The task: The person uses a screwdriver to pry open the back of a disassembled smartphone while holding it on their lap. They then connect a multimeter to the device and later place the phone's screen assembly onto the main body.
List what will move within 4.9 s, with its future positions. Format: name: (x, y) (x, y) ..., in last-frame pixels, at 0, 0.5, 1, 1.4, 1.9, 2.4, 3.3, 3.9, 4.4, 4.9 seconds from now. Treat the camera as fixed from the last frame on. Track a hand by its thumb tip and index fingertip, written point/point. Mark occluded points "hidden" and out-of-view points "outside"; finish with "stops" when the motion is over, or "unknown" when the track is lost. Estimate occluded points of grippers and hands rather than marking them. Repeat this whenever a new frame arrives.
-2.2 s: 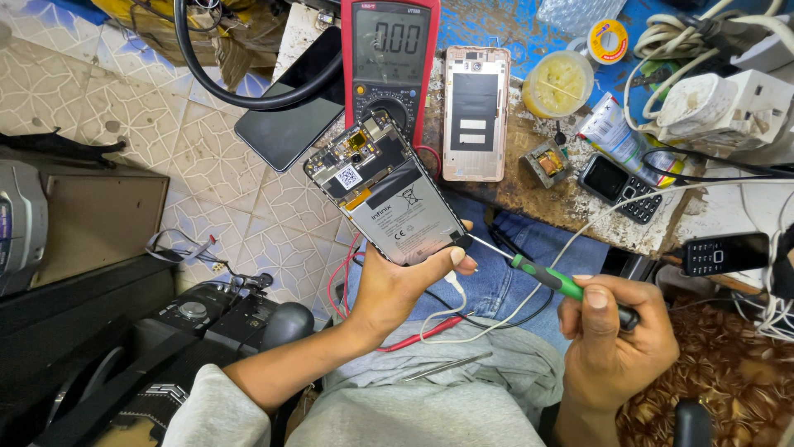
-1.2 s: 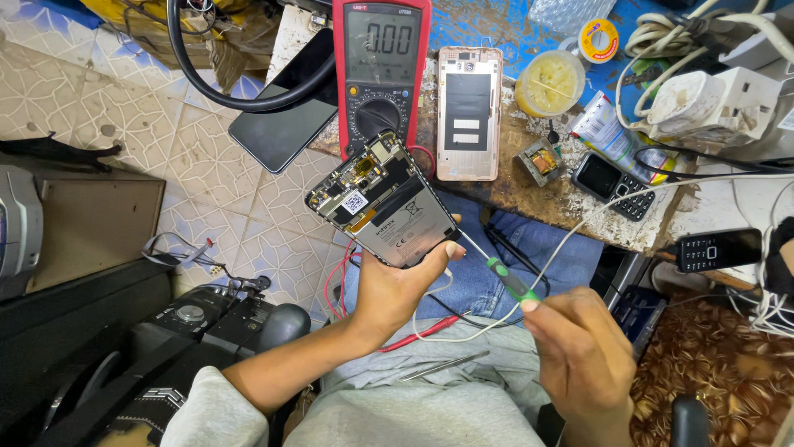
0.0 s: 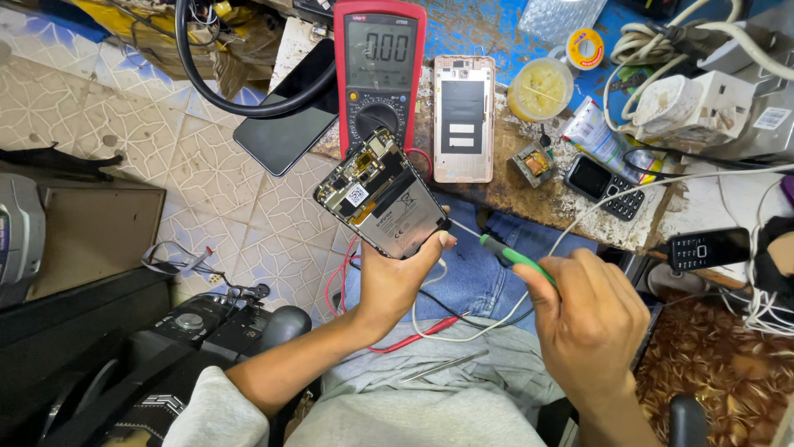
opened smartphone with exposed battery: (382, 196) (374, 191) (374, 192) (370, 185) (361, 184) (362, 185) (352, 157) (359, 178) (363, 184) (362, 185)
green-handled screwdriver: (511, 256) (507, 248) (512, 246) (509, 243) (504, 240) (509, 234) (511, 163) (492, 268) (491, 265) (490, 280)
left hand: (444, 233)/(445, 229) (442, 228)/(443, 232) (442, 228)/(440, 226) (440, 225)/(441, 230) (436, 221)/(438, 227) (440, 224)/(443, 232) (408, 205)/(392, 149) (330, 192)/(409, 162) (333, 196)/(414, 170) (333, 197)/(411, 172)
right hand: (521, 271)/(545, 276) (521, 265)/(534, 251) (510, 263)/(534, 244) (518, 255)/(527, 241) (498, 259)/(522, 232) (509, 247)/(544, 251) (522, 165)/(523, 162) (510, 285)/(516, 271) (511, 282)/(517, 270) (511, 296)/(517, 283)

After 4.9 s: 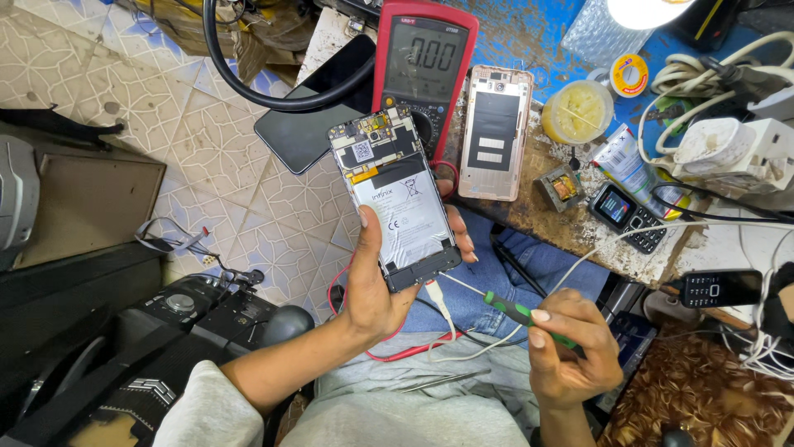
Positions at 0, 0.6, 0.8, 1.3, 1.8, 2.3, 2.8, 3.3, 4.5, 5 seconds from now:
green-handled screwdriver: (514, 310) (511, 310) (509, 308) (506, 303) (497, 300) (500, 289) (501, 290) (504, 291) (555, 317) (576, 166)
left hand: (364, 210)/(445, 190) (366, 216)/(447, 189) (373, 224)/(450, 189) (381, 217)/(447, 189) (383, 220)/(442, 188) (374, 213)/(434, 187) (368, 213)/(432, 187) (377, 214)/(437, 191) (358, 204)/(442, 180) (352, 218)/(466, 195)
right hand: (535, 330)/(541, 317) (533, 326)/(538, 317) (532, 325)/(537, 314) (527, 315)/(528, 305) (503, 322)/(516, 302) (486, 304)/(524, 296) (501, 310)/(513, 283) (491, 304)/(519, 294) (540, 330)/(565, 305) (575, 195)/(571, 165)

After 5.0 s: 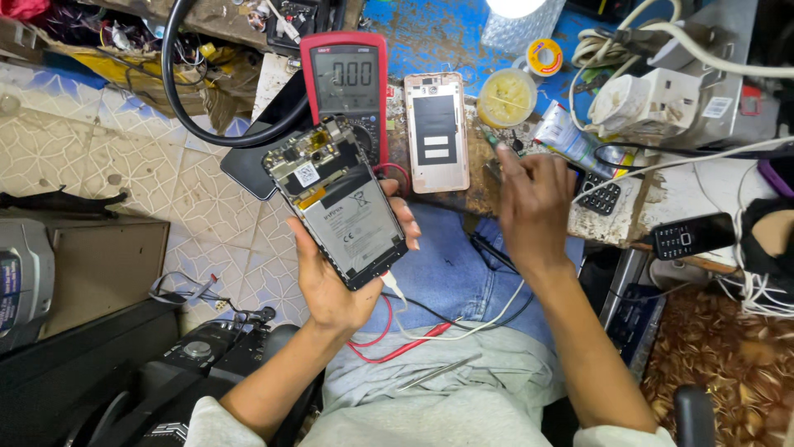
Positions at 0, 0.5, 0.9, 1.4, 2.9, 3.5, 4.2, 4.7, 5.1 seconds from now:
opened smartphone with exposed battery: (335, 204) (351, 235) (420, 260) (426, 298) (362, 220) (363, 220) (344, 228) stops
green-handled screwdriver: (499, 147) (482, 161) (494, 182) (494, 182) (497, 157) (507, 161) (485, 309) (463, 308) (462, 309)
left hand: (289, 223)/(393, 188) (308, 249)/(390, 209) (450, 279)/(412, 254) (451, 325)/(431, 267) (318, 212)/(390, 202) (315, 212)/(395, 202) (297, 239)/(395, 188) stops
right hand: (513, 173)/(499, 147) (480, 184)/(484, 157) (480, 339)/(451, 309) (467, 400)/(453, 344) (500, 161)/(507, 152) (509, 167)/(515, 156) (516, 323)/(516, 309) (491, 322)/(492, 312) (489, 323)/(491, 313)

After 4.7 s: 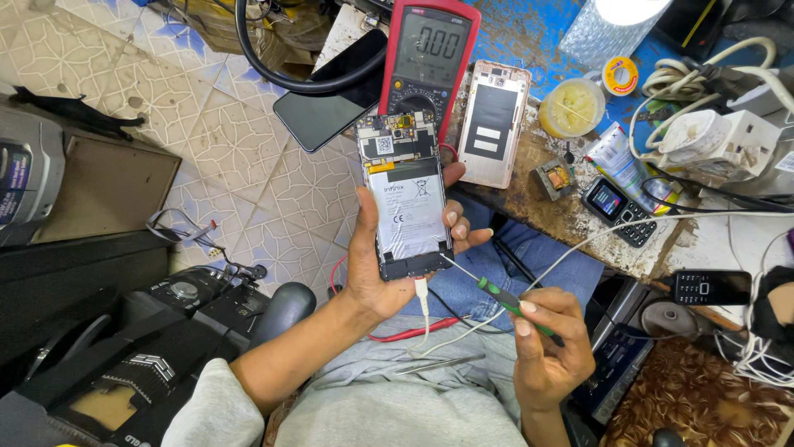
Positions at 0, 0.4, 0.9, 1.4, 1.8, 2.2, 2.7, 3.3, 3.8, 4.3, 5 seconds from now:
opened smartphone with exposed battery: (404, 195) (404, 195) (405, 197) (407, 197) (408, 200) (410, 203) (428, 209) (420, 207) (420, 202) stops
green-handled screwdriver: (506, 298) (505, 298) (507, 299) (506, 299) (508, 302) (510, 302) (507, 304) (508, 290) (509, 281) (507, 278) (555, 154)
left hand: (362, 193)/(461, 168) (362, 193)/(461, 168) (364, 196)/(464, 169) (365, 196)/(465, 169) (371, 206)/(466, 173) (379, 218)/(469, 175) (417, 246)/(467, 179) (414, 242)/(460, 175) (412, 231)/(462, 174) (407, 223)/(460, 169) (395, 191)/(456, 174)
right hand: (524, 320)/(525, 310) (521, 319)/(524, 311) (529, 318)/(530, 308) (531, 318)/(532, 307) (535, 323)/(535, 313) (535, 323)/(536, 312) (516, 326)/(528, 300) (523, 306)/(541, 311) (518, 295)/(538, 299) (518, 298)/(536, 279) (561, 184)/(557, 162)

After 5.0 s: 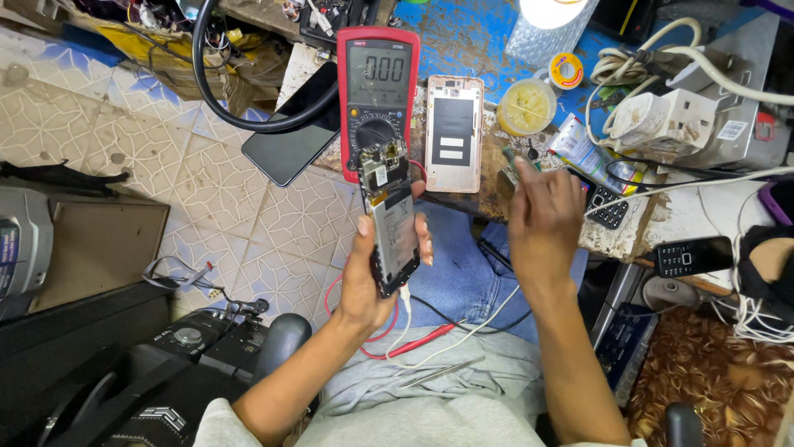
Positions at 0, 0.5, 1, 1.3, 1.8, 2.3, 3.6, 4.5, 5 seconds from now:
opened smartphone with exposed battery: (390, 219) (421, 222) (437, 242) (437, 242) (434, 244) (440, 241) (386, 217) (385, 220) (402, 257)
green-handled screwdriver: (511, 158) (495, 155) stops
left hand: (360, 217)/(420, 190) (451, 260)/(410, 182) (469, 285)/(417, 191) (471, 290)/(415, 190) (479, 291)/(415, 189) (470, 294)/(402, 197) (425, 263)/(361, 184) (386, 262)/(374, 190) (411, 308)/(386, 207)
right hand: (523, 184)/(515, 164) (472, 223)/(458, 216) (469, 261)/(469, 258) (469, 264)/(470, 262) (472, 262)/(474, 261) (483, 257)/(484, 253) (441, 275)/(425, 272) (420, 297)/(421, 302) (433, 322)/(428, 324)

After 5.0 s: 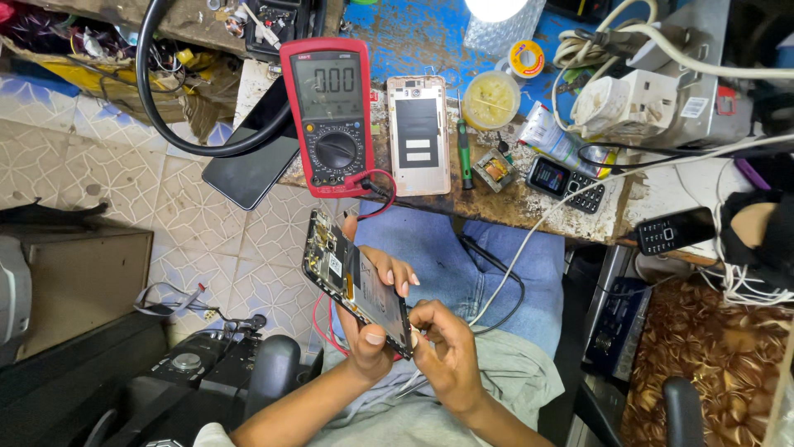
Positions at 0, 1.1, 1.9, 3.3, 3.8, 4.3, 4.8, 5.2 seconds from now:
opened smartphone with exposed battery: (357, 283) (442, 309) (432, 344) stops
rose-gold phone back cover: (418, 135) (422, 145) (444, 245) (465, 349) stops
left hand: (377, 330)/(350, 223) (446, 341)/(419, 277) (411, 217)/(432, 199) (465, 343)/(468, 293) (463, 346)/(465, 297) (453, 334)/(451, 282) (455, 338)/(448, 282) (461, 348)/(453, 290)
right hand: (411, 335)/(408, 335) (433, 206)/(437, 206) (494, 307)/(482, 305) (505, 317)/(510, 316) (501, 314)/(502, 314) (499, 315)/(502, 315) (494, 302)/(497, 302) (475, 304)/(479, 303)

